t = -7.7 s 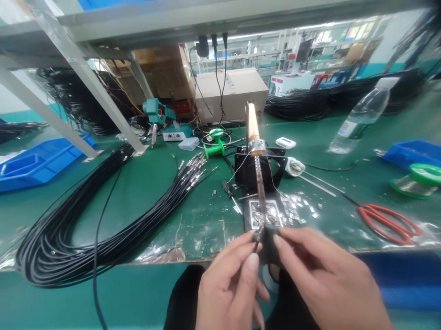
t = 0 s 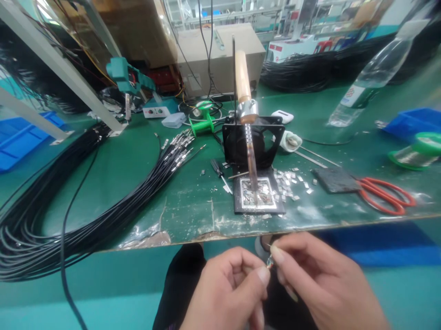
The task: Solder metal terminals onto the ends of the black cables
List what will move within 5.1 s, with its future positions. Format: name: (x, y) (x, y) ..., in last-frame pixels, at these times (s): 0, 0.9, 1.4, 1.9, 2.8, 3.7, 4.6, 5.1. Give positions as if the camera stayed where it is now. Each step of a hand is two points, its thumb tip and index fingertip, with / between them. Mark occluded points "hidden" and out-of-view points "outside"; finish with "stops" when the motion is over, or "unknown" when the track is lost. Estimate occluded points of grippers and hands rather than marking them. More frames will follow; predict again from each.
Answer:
black cable with metal terminal: (268, 266) (262, 250) (259, 250) (253, 243) (257, 222) (255, 214) stops
short thin piece of solder wire: hidden (270, 248) (265, 260) (276, 253) (264, 223) (261, 217) (260, 212) (261, 213)
left hand: (272, 267)/(264, 283) (273, 250)/(265, 261) (275, 246)/(260, 270) (259, 241)/(259, 276) (268, 217)/(264, 240) (267, 205)/(262, 227) stops
right hand: (270, 249)/(271, 261) (280, 255)/(274, 256) (273, 270)/(268, 272) (282, 262)/(281, 260) (273, 227)/(270, 235) (266, 222)/(263, 227) (259, 210)/(262, 216) (263, 218)/(260, 221)

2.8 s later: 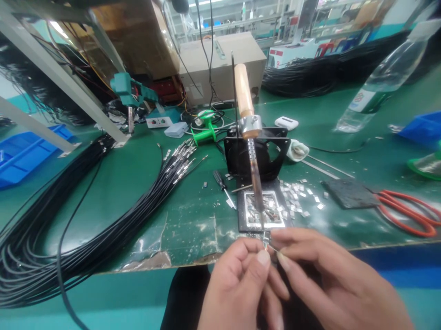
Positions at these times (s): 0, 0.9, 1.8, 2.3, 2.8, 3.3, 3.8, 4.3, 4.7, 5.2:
black cable with metal terminal: (265, 247) (263, 238) stops
short thin piece of solder wire: (274, 248) (269, 240) (268, 235) stops
left hand: (277, 245)/(274, 268) (276, 231)/(271, 251) (275, 230)/(273, 248) (275, 229)/(273, 248) (275, 228)/(273, 248) (274, 230)/(272, 249) (273, 230)/(273, 252) stops
right hand: (283, 255)/(280, 264) (275, 246)/(272, 252) (266, 233)/(270, 238) (272, 242)/(269, 246) (266, 226)/(270, 230) (276, 246)/(272, 250) (276, 245)/(272, 249) (268, 231)/(270, 237) (272, 243)/(271, 249) (275, 244)/(273, 248)

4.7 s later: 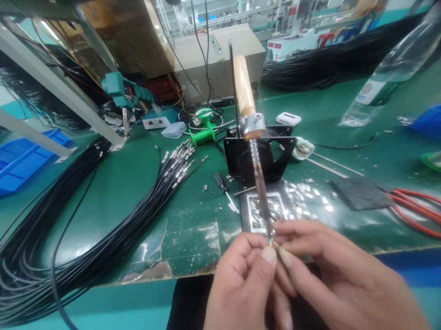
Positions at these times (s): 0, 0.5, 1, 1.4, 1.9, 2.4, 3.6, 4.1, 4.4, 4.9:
left hand: (283, 239)/(282, 262) (282, 240)/(282, 263) (283, 244)/(283, 269) (277, 242)/(285, 265) (277, 241)/(286, 266) (275, 241)/(285, 269) (274, 248)/(287, 271) (273, 243)/(283, 270) (273, 242)/(283, 269) (278, 240)/(284, 267)
right hand: (281, 254)/(280, 260) (284, 254)/(282, 259) (284, 256)/(282, 263) (289, 255)/(285, 263) (287, 255)/(283, 262) (277, 241)/(281, 243) (288, 261)/(284, 274) (284, 253)/(279, 261) (284, 255)/(280, 263) (288, 256)/(283, 266)

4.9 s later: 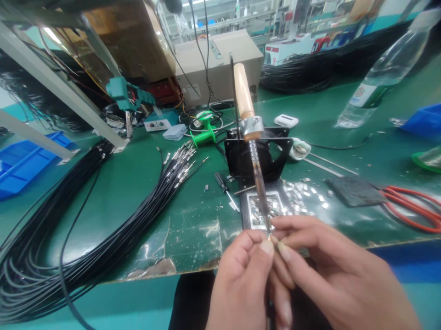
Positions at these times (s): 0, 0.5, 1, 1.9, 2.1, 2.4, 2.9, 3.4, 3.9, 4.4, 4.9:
black cable with metal terminal: (269, 238) (269, 238) (269, 238) (269, 239) (269, 238) (270, 239) (276, 264) (291, 305) (279, 265) (270, 237) (269, 236)
short thin piece of solder wire: (276, 238) (276, 238) (276, 238) (276, 239) (276, 238) (276, 239) (287, 262) (290, 273) (287, 247) (275, 219) (273, 217)
left hand: (276, 234)/(283, 260) (276, 235)/(282, 259) (275, 234)/(282, 259) (272, 235)/(283, 260) (271, 237)/(282, 259) (274, 236)/(281, 261) (289, 260)/(286, 282) (294, 306)/outside (287, 281)/(282, 281) (268, 234)/(274, 246) (267, 232)/(272, 247)
right hand: (286, 249)/(281, 258) (281, 246)/(277, 253) (285, 247)/(282, 258) (283, 248)/(282, 257) (285, 248)/(283, 259) (282, 245)/(280, 257) (297, 266)/(296, 280) (297, 282)/(300, 297) (284, 249)/(293, 269) (275, 223)/(283, 239) (272, 224)/(281, 239)

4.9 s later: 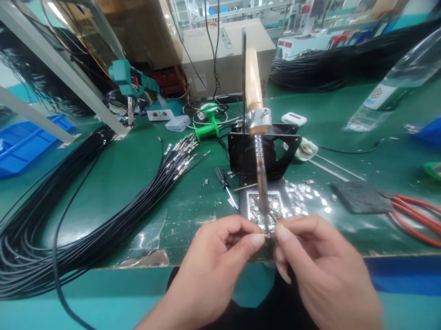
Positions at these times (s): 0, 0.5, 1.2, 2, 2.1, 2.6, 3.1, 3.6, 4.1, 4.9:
black cable with metal terminal: (267, 237) (265, 236) (266, 236) (264, 252) (266, 258) (268, 273) (266, 254) (265, 238) stops
short thin piece of solder wire: (273, 217) (272, 218) (273, 218) (274, 235) (275, 240) (275, 254) (276, 237) (270, 218) stops
left hand: (265, 232)/(269, 247) (263, 231)/(269, 244) (266, 232)/(273, 239) (265, 251)/(266, 262) (268, 261)/(265, 271) (281, 276)/(273, 296) (267, 257)/(263, 266) (264, 237)/(262, 252) stops
right hand: (271, 224)/(279, 240) (272, 222)/(280, 240) (273, 223)/(279, 239) (276, 238)/(280, 260) (279, 247)/(281, 269) (274, 256)/(277, 277) (274, 240)/(279, 256) (271, 221)/(274, 235) (271, 219)/(276, 235) (273, 218)/(277, 236)

